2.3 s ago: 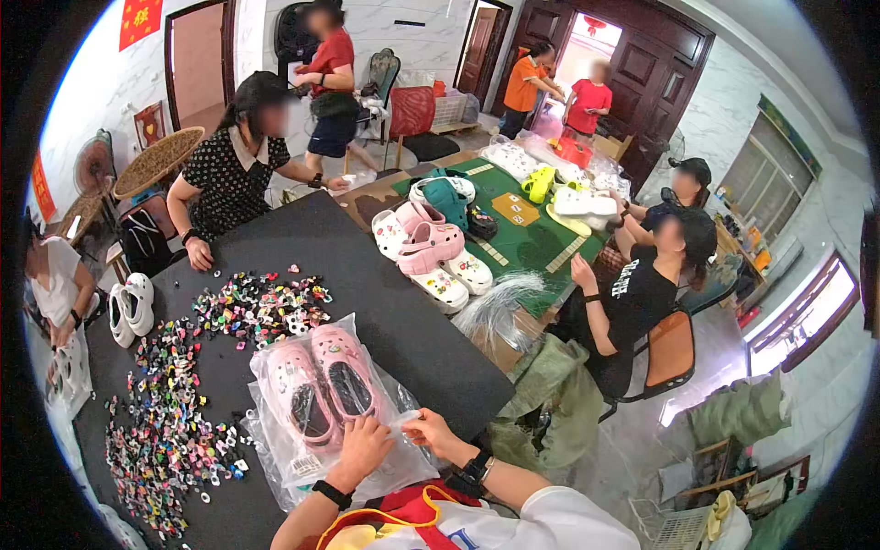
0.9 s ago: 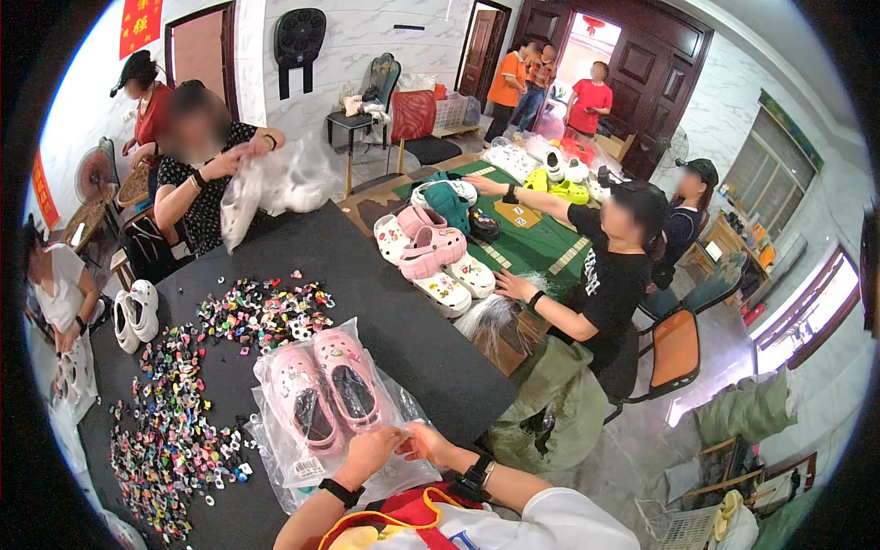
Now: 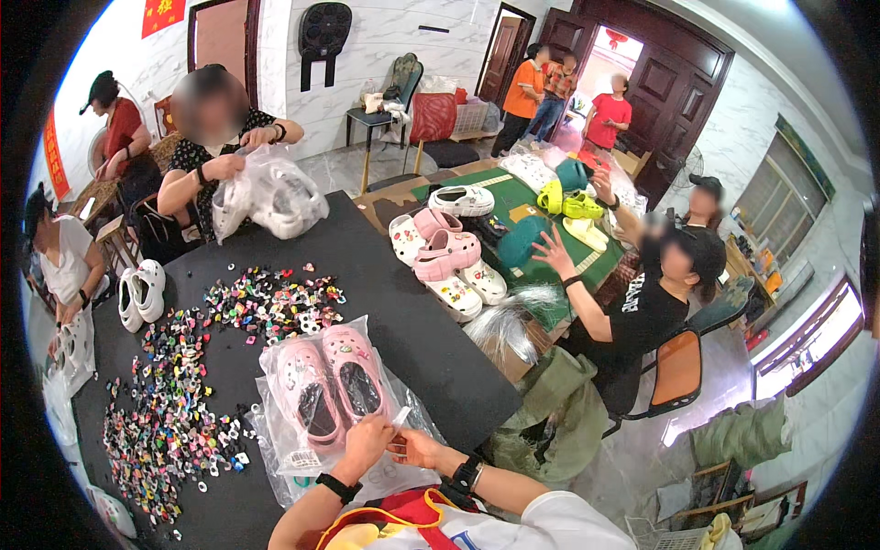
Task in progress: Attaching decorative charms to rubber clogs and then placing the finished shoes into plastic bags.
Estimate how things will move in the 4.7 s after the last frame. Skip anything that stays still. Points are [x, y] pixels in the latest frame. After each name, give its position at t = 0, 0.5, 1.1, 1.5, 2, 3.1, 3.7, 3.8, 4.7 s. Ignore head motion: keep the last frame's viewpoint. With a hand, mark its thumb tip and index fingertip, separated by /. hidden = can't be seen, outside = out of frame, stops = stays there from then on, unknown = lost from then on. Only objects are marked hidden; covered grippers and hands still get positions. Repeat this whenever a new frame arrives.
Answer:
left hand: [390, 428]/[387, 428] [387, 423]/[384, 423] [377, 410]/[374, 408] [380, 413]/[378, 415] [373, 419]/[374, 421] [304, 455]/[305, 464] [305, 459]/[307, 465] [304, 459]/[305, 464] [328, 475]/[323, 470]
right hand: [394, 428]/[387, 432] [396, 424]/[394, 428] [394, 425]/[395, 430] [399, 417]/[398, 424] [409, 421]/[406, 426] [437, 418]/[435, 416] [363, 454]/[360, 461] stops

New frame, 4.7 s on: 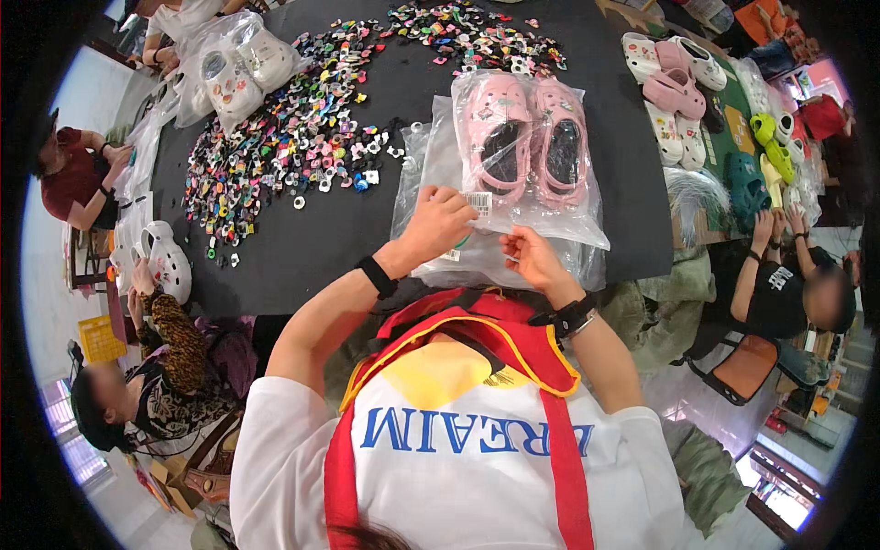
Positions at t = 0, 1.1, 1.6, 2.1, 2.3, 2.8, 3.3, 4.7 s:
left hand: [469, 229]/[469, 221] [436, 228]/[428, 225] [429, 225]/[421, 221] [490, 238]/[497, 223] [493, 233]/[500, 220] [497, 229]/[504, 219] [496, 219]/[499, 213] [510, 186]/[519, 179]
right hand: [516, 227]/[509, 236] [507, 234]/[504, 242] [591, 243]/[586, 249] [571, 232]/[563, 235] [571, 230]/[562, 235] [571, 233]/[564, 238] [562, 242]/[559, 242] [537, 210]/[534, 190]

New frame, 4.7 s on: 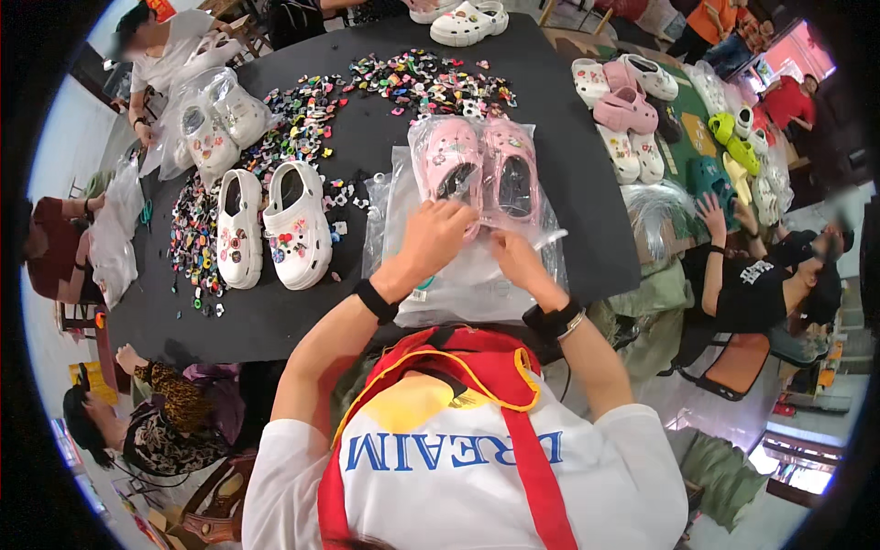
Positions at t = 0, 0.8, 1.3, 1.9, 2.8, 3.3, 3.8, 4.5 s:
pink clog with charms: [452, 165] [449, 175] [444, 166] [464, 199] [512, 207] [528, 216] [514, 213] [450, 231]
pink clog with charms: [512, 172] [510, 174] [513, 178] [531, 224] [557, 253] [574, 251] [564, 249] [519, 240]
clear plastic bag with barcode: [481, 188] [480, 197] [473, 189] [483, 234] [519, 223] [532, 224] [547, 230] [537, 224]
left hand: [462, 224]/[470, 217] [489, 232]/[498, 208] [489, 222]/[482, 202] [484, 258]/[492, 250] [511, 275]/[519, 267] [531, 280]/[534, 274] [506, 288]/[506, 281] [493, 284]/[475, 269]
right hand: [494, 244]/[491, 225] [526, 290]/[515, 280] [544, 231]/[521, 235] [554, 213]/[532, 211] [617, 172]/[606, 178] [549, 133]/[544, 143] [589, 149]/[595, 157] [590, 174]/[590, 174]

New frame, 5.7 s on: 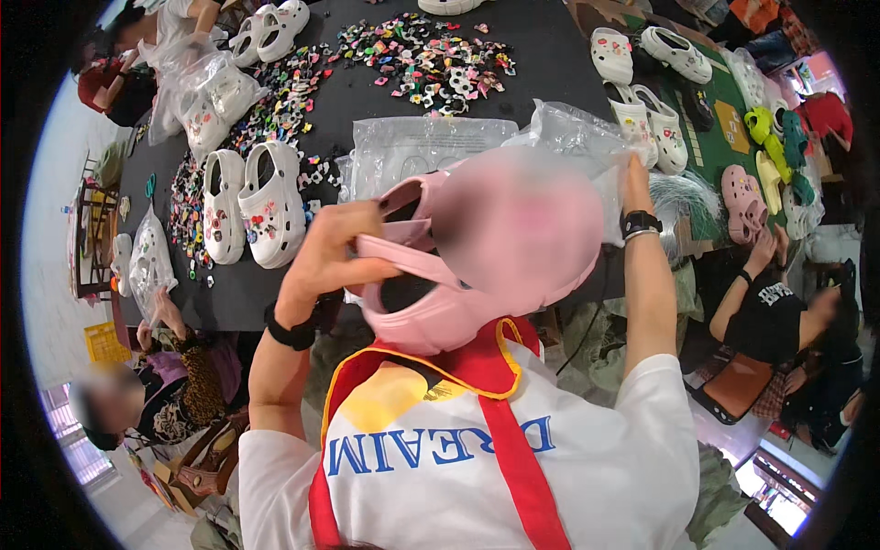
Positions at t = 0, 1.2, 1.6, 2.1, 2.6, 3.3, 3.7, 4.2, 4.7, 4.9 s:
pink clog with charms: [447, 206] [459, 153] [483, 170] hidden hidden [478, 178] stops
pink clog with charms: [461, 291] [534, 154] [551, 197] [558, 189] [565, 180] stops
clear plastic bag with barcode: [584, 151] [711, 219] [734, 216] [466, 165] [431, 174] [281, 218] [386, 188] [468, 166] [493, 76] [495, 80]
teal-handled scissors: [371, 236] [371, 236] [371, 236] [371, 236] [371, 236] [371, 236] [371, 236] [371, 236] [513, 246] [517, 230]
left hand: [394, 274]/[369, 248] [506, 177]/[479, 172] [525, 204]/[522, 180] [366, 192]/[355, 169] [352, 203]/[360, 196] [235, 247]/[239, 240] [301, 159]/[316, 148] [424, 224]/[425, 206] [515, 273]/[523, 257] [513, 261]/[523, 242]
right hand: [629, 153]/[625, 152] [768, 260]/[773, 239] [800, 321]/[814, 293] [580, 127]/[561, 117] [513, 142]/[513, 123] [491, 234]/[478, 187] [501, 158]/[503, 143] [528, 125]/[524, 126] [608, 49]/[585, 56] [621, 53]/[602, 57]

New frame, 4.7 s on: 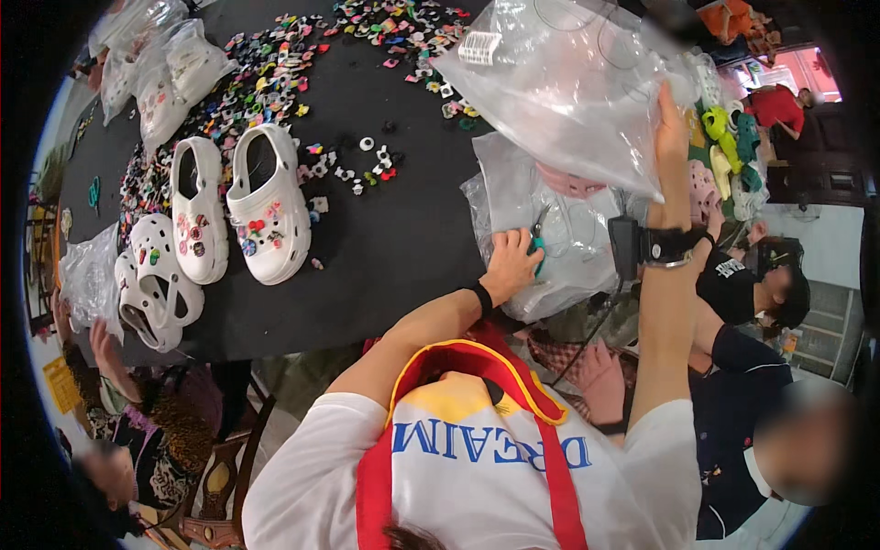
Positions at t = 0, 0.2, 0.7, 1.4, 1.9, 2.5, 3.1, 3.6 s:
pink clog with charms: [567, 158] [567, 158] [567, 158] [567, 158] [567, 158] [567, 158] [441, 209] [450, 201]
pink clog with charms: [559, 173] [559, 173] [559, 173] [559, 173] [559, 173] [559, 173] [489, 220] [484, 176]
clear plastic bag with barcode: [571, 89] [591, 101] [483, 128] [438, 236] [432, 185] [644, 198] [628, 253] [628, 253]
teal-handled scissors: [536, 241] [537, 224] [402, 244] [328, 193] [340, 200] [361, 212] stops
left hand: [529, 264]/[538, 249] [525, 252]/[535, 234] [398, 250]/[402, 220] [360, 190]/[366, 181] [311, 169]/[288, 124] [388, 182]/[389, 160] [424, 221]/[408, 172] [416, 222]/[404, 179]
right hand: [661, 85]/[635, 83] [681, 99]/[658, 92] [583, 99]/[570, 101] [499, 234]/[497, 237] [508, 197]/[507, 205] [660, 256]/[649, 237] [505, 243]/[516, 218] [518, 188]/[524, 171]

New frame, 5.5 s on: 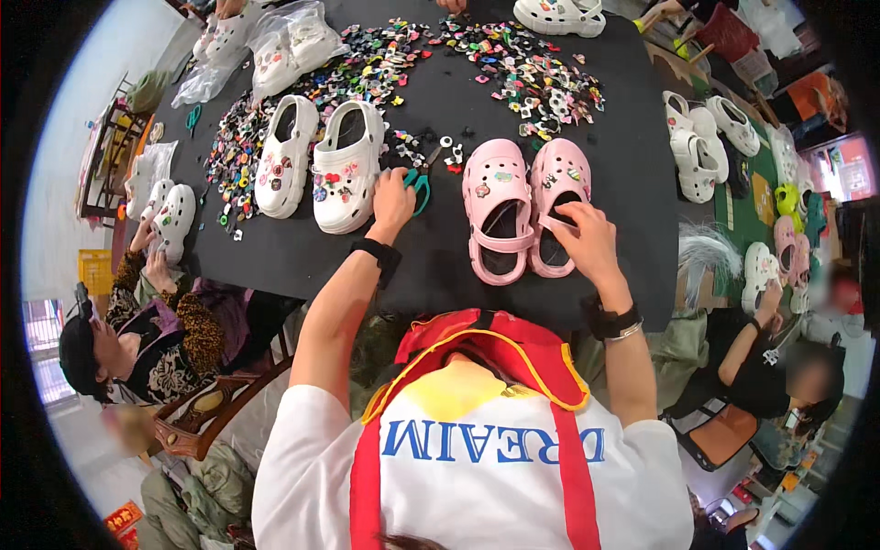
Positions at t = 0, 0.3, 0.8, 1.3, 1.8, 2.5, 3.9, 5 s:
teal-handled scissors: [419, 181] [422, 182] [427, 207] [507, 243] [427, 196] [441, 208] stops
left hand: [414, 188]/[410, 172] [419, 192]/[413, 168] [451, 215]/[453, 195] [523, 255]/[523, 252] [441, 194]/[437, 184] [459, 196]/[460, 177] [421, 213]/[424, 181] [418, 221]/[417, 219]
right hand: [557, 227]/[562, 211] [551, 222]/[555, 211] [557, 204]/[557, 205] [562, 215]/[562, 210] [755, 266]/[754, 261] [583, 268]/[575, 268] [525, 247]/[530, 228] [476, 279]/[485, 258]

